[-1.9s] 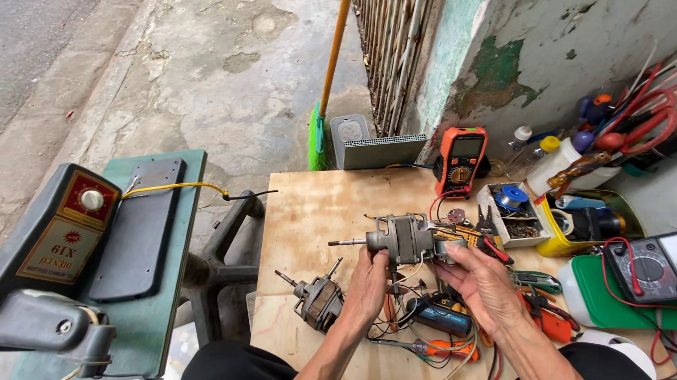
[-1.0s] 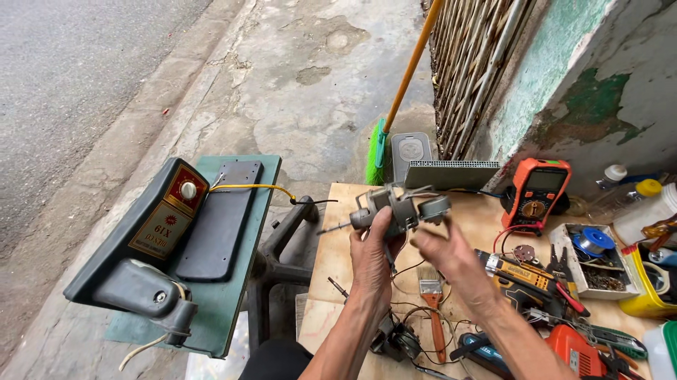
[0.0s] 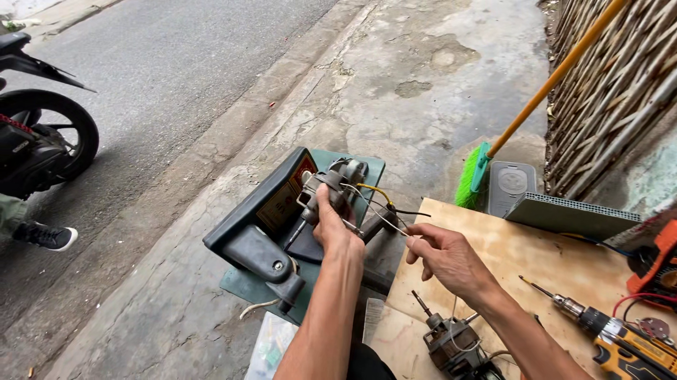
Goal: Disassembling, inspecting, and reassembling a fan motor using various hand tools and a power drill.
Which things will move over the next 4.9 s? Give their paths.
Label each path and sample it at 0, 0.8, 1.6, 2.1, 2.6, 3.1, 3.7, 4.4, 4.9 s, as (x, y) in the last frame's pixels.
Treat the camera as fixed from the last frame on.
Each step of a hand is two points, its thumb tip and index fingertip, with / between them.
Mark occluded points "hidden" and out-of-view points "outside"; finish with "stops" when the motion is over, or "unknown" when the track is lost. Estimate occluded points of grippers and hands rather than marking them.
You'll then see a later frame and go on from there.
dark gray fan motor: (453, 344) (453, 344) (470, 347) (487, 330) (484, 289) (488, 290) (466, 298) (486, 302) (512, 328)
left hand: (326, 182)/(334, 200) (343, 215)/(333, 220) (478, 333)/(437, 338) (494, 321)/(463, 314) (473, 281)/(460, 273) (480, 275)/(466, 275) (466, 283)/(434, 287) (452, 280)/(475, 293) (481, 301)/(513, 321)
right hand: (409, 240)/(402, 230) (490, 254)/(478, 245) outside outside outside outside outside outside outside

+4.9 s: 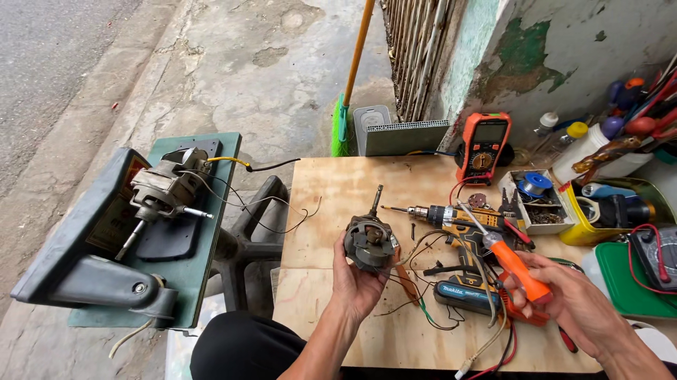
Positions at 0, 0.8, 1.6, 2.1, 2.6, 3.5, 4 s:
dark gray fan motor: (369, 242) (379, 247) (380, 251) (385, 254) (384, 253) (377, 256) (365, 260)
orange-handled screwdriver: (499, 248) (486, 261) (436, 284) (442, 294) (438, 298) (433, 294) (413, 289)
left hand: (343, 231)/(375, 237) (354, 227)/(381, 228) (367, 238)/(370, 245) (378, 243)/(373, 246) (381, 236)/(385, 241) (378, 241)/(377, 238) (365, 239)/(364, 246)
right hand: (533, 272)/(511, 257) (510, 274)/(497, 264) (449, 300)/(441, 280) (450, 297)/(436, 291) (440, 291)/(426, 312) (433, 289)/(434, 318) (404, 296)/(409, 308)

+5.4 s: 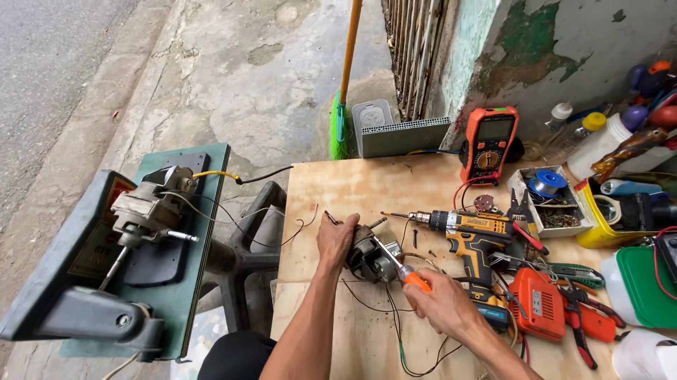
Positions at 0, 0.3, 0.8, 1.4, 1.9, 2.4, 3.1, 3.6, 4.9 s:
orange-handled screwdriver: (407, 274) (414, 247) (430, 202) (398, 181) (399, 178) (394, 191) (430, 187) (426, 209) (426, 209)
yellow and black cordless drill: (474, 237) (474, 237) (474, 237) (474, 237) (474, 237) (474, 237) (474, 237) (474, 237) (517, 238)
left hand: (355, 215)/(322, 214) (364, 211)/(333, 210) (367, 209)/(361, 222) (357, 213)/(355, 224) (358, 212)/(357, 224) stops
right hand: (405, 288)/(412, 299) (405, 273)/(417, 295) (409, 252)/(403, 235) (402, 249)/(404, 269) (401, 243)/(398, 263) (399, 246)/(412, 272) (412, 237)/(443, 253) (468, 239)/(467, 258) (488, 238)/(485, 244)

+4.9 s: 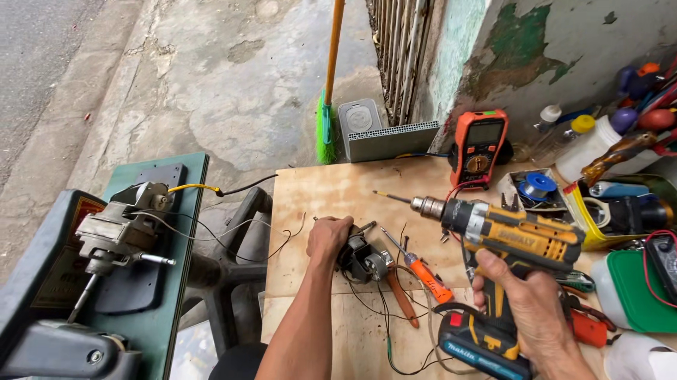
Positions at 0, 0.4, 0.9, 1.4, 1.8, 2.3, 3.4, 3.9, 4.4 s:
yellow and black cordless drill: (508, 251) (473, 263) (477, 278) (462, 303) (468, 295) (478, 290) (488, 299) (476, 303) (471, 301)
left hand: (347, 225)/(347, 231) (347, 224)/(347, 229) (346, 225)/(346, 232) (339, 226)/(342, 224) (336, 221)/(325, 225) (323, 246)/(334, 263) (338, 233)/(326, 234) (335, 229)/(335, 244) (335, 227)/(334, 244)
right hand: (480, 254)/(476, 259) (442, 268)/(443, 277) (452, 281)/(450, 273) (430, 307)/(435, 337) (438, 303)/(435, 294) (454, 292)/(449, 278) (461, 302)/(458, 288) (446, 309)/(443, 289) (444, 310)/(443, 287)

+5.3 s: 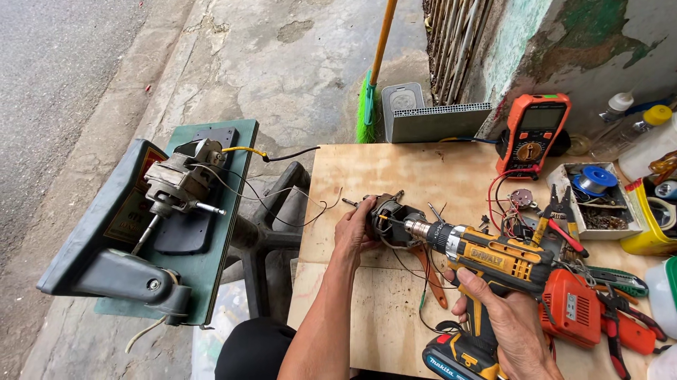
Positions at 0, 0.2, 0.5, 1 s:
yellow and black cordless drill: (490, 268) (490, 269) (486, 271) (475, 276)
right hand: (461, 271)/(463, 265) (461, 271)/(461, 263) (457, 274)/(457, 274) (457, 301)/(450, 245)

